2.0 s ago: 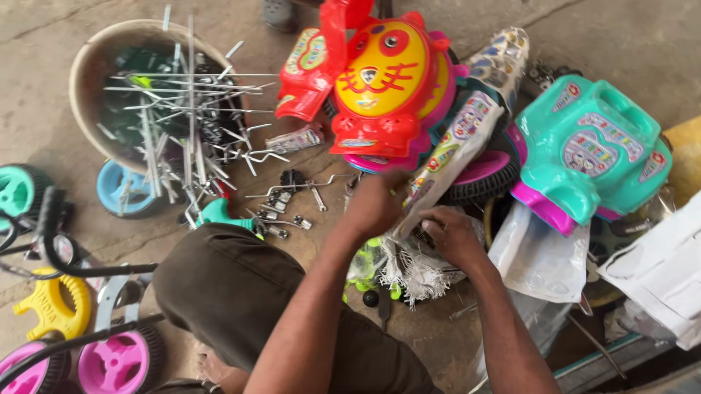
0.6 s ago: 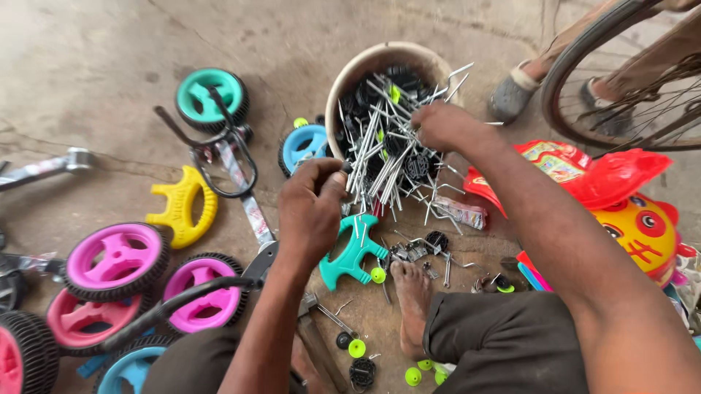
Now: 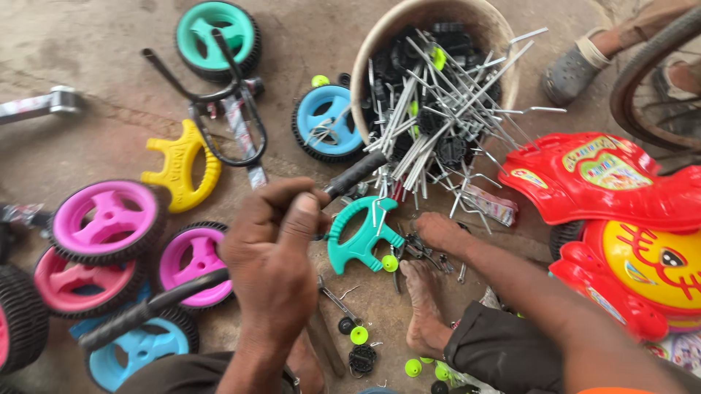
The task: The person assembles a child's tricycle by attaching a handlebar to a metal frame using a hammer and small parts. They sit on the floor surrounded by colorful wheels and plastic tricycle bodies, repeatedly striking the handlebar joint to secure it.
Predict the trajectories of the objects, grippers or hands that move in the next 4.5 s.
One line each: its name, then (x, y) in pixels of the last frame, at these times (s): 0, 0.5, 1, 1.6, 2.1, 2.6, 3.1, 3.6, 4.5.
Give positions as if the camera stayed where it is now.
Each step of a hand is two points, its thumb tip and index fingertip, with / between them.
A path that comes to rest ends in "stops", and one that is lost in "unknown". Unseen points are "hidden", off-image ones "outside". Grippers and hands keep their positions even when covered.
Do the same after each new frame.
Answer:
black tricycle handlebar with fork: (246, 246) (284, 257) (248, 279) (283, 231) (286, 233) (285, 231) (268, 246) (293, 221) (299, 225)
left hand: (309, 198)/(310, 186) (220, 205)/(222, 188) (251, 247)/(249, 229) (218, 225)/(229, 217) (249, 206)/(281, 202) (229, 211)/(273, 205) (249, 264)/(265, 268) (283, 239)/(265, 235) (291, 238)/(274, 226)
right hand: (416, 233)/(415, 230) (405, 223)/(408, 219) (339, 255)/(342, 249) (286, 185)/(299, 183) (289, 229)/(286, 223) (294, 207)/(295, 204) (335, 157)/(338, 148) (361, 168)/(358, 172) (306, 197)/(303, 206)

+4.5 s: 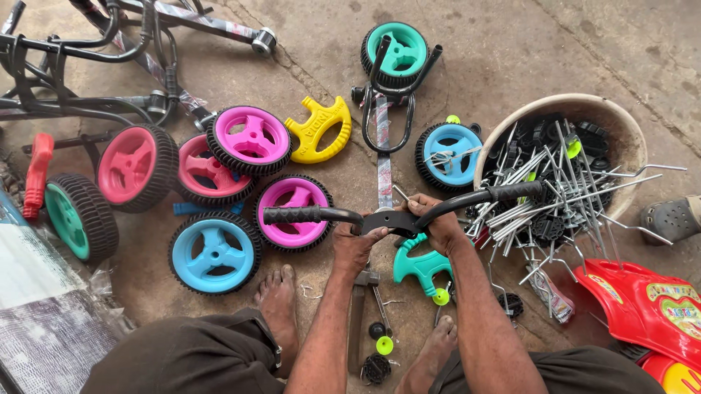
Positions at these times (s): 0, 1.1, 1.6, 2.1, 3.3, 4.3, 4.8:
hammer with wooden handle: (358, 310) (358, 310) (358, 310) (358, 310) (444, 205) (414, 225) (422, 220)
right hand: (412, 201)/(403, 207) (410, 224)/(414, 223) (390, 199)/(392, 199) (391, 205)/(399, 188) (422, 256)/(451, 198) (410, 268)/(426, 220) (415, 263)/(430, 219)

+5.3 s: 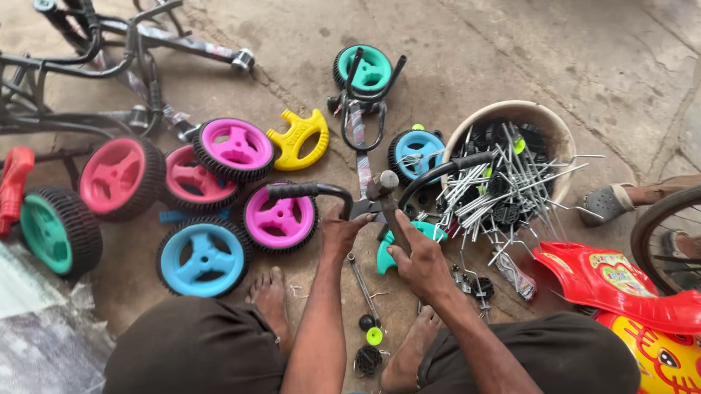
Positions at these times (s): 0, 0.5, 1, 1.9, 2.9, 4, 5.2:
black tricycle handlebar with fork: (371, 208) (371, 206) (372, 207) (383, 154) (393, 178) (384, 174) (524, 229)
black metal tricycle frame: (360, 148) (360, 148) (360, 148) (377, 139) (348, 242) (347, 247) (389, 276)
hammer with wooden handle: (391, 211) (391, 208) (398, 206) (373, 314) (418, 337) stops
left hand: (378, 209)/(359, 205) (378, 205)/(355, 196) (378, 210)/(361, 204) (373, 166)/(366, 186) (372, 159)/(363, 164) (372, 170)/(374, 177) (487, 262)/(479, 245)
right hand: (392, 248)/(400, 209) (389, 246)/(399, 205) (395, 240)/(406, 203) (397, 256)/(400, 255) (434, 199)/(422, 185) (417, 189)/(414, 181) (521, 211)/(503, 206)

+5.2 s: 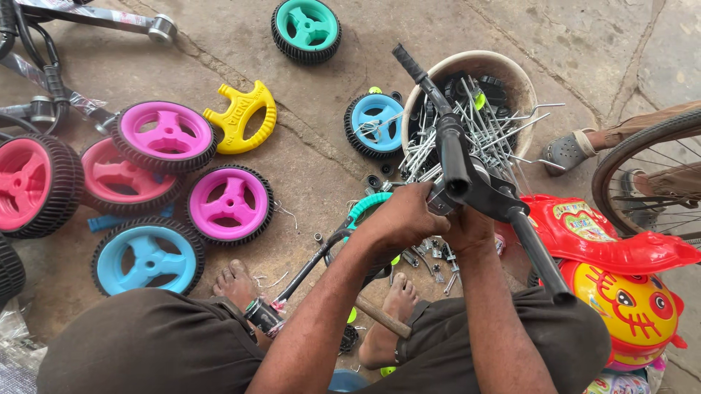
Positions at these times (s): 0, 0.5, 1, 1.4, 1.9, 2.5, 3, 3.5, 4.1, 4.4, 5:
black tricycle handlebar with fork: (480, 188) (484, 189) (467, 187) (442, 173) (407, 85) (312, 93) (309, 101) (303, 110) (274, 114) (296, 120) (307, 97)
black metal tricycle frame: (350, 252) (353, 252) (353, 257) (336, 247) (296, 172) (215, 172) (298, 209) (297, 206) (283, 220) (286, 225) (240, 233)
hammer with wooden handle: (379, 316) (379, 316) (379, 316) (385, 286) (392, 248) (400, 203) (570, 159) (493, 153) (520, 166) (609, 200) (444, 208)
small steel bolt: hidden hidden hidden hidden hidden (343, 70) (351, 94) (345, 103) (313, 107) hidden hidden
left hand: (444, 227)/(436, 210) (446, 223)/(444, 197) (441, 227)/(439, 213) (429, 214)/(422, 184) (381, 132)/(378, 112) (307, 114)/(300, 104) (331, 139)/(322, 126) (330, 143)/(319, 122) (307, 148)/(308, 130) (313, 151)/(308, 133) (315, 127)/(302, 123)
right hand: (477, 169)/(459, 165) (474, 162)/(457, 163) (470, 163)/(457, 160) (443, 165)/(435, 160) (317, 251)/(317, 242) (383, 218)/(384, 206) (437, 147)/(445, 151) (395, 154)/(400, 163) (397, 157)/(406, 158) (395, 160)/(413, 144) (377, 174)/(384, 176)

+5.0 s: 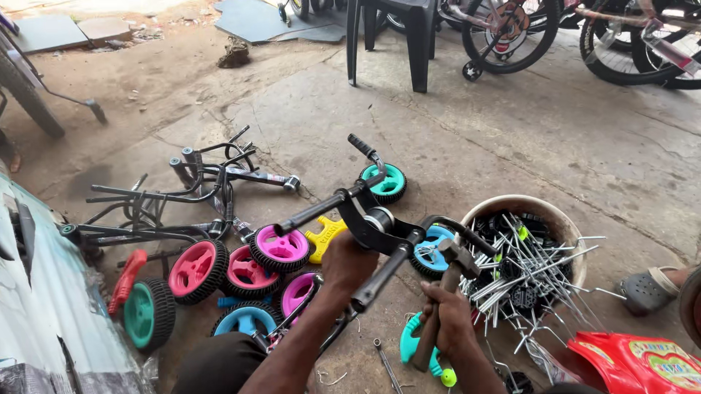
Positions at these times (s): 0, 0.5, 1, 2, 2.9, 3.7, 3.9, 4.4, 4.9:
black tricycle handlebar with fork: (375, 224) (389, 230) (420, 259) (384, 210) (358, 236) (357, 247) (383, 255) (385, 249) (388, 232)
black metal tricycle frame: (320, 312) (306, 310) (291, 292) (320, 290) (354, 303) (351, 321) (364, 326) (356, 329) (358, 324)
hammer with wooden handle: (447, 287) (487, 271) (487, 267) (431, 300) (442, 281) (503, 262) (453, 274) (436, 283) (432, 293)
left hand: (378, 243)/(370, 241) (377, 242)/(374, 237) (388, 264)/(387, 259) (385, 235)/(377, 233) (350, 226)/(373, 240) (342, 235)/(371, 243) (376, 259)/(386, 257) (398, 273)/(393, 257) (400, 260)/(398, 248)
right hand: (426, 284)/(433, 288) (466, 280)/(480, 279) (482, 294)/(489, 265) (415, 313)/(422, 298) (413, 301)/(422, 297) (472, 273)/(479, 273) (424, 298)/(439, 281) (411, 297)/(420, 293) (414, 300)/(420, 296)

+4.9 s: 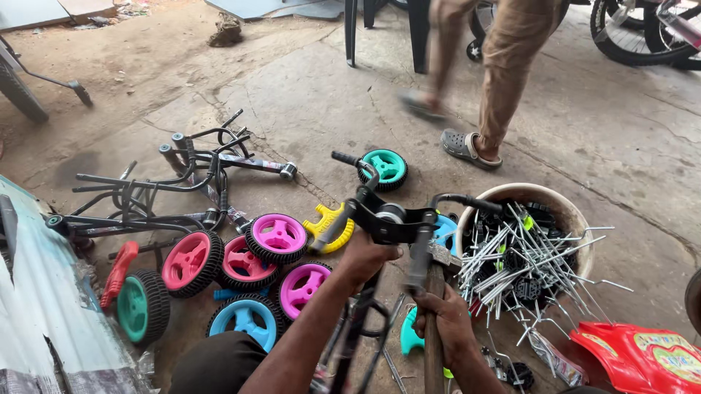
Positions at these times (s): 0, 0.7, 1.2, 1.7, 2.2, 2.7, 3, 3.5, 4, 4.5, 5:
black tricycle handlebar with fork: (389, 222) (407, 218) (400, 217) (395, 230) (396, 215) (398, 219) (414, 217) (402, 226) (405, 227) (406, 232) (392, 224)
black metal tricycle frame: (357, 317) (384, 331) (367, 323) (362, 316) (393, 323) (394, 329) (398, 332) (391, 333) (394, 333) (388, 335) (393, 327)
hammer with wooden handle: (436, 290) (464, 289) (458, 286) (447, 288) (460, 310) (451, 280) (435, 277) (457, 290) (443, 267) (447, 270) (441, 296)
left hand: (402, 251)/(399, 239) (393, 250)/(403, 204) (413, 246)/(398, 197) (399, 283)/(384, 204) (366, 201)/(383, 212) (374, 208)/(384, 217) (384, 208)/(387, 220) (407, 230)/(393, 226) (400, 226)/(392, 228) (401, 229)/(394, 227) (380, 229)/(388, 219)
right hand: (416, 293)/(422, 288) (443, 295)/(450, 283) (434, 298)/(443, 291) (421, 310)/(437, 287) (437, 319)/(452, 304) (435, 300)/(447, 279) (426, 300)/(439, 269) (445, 310)/(458, 292) (437, 294)/(442, 281) (435, 290)/(445, 273) (434, 317)/(443, 303)

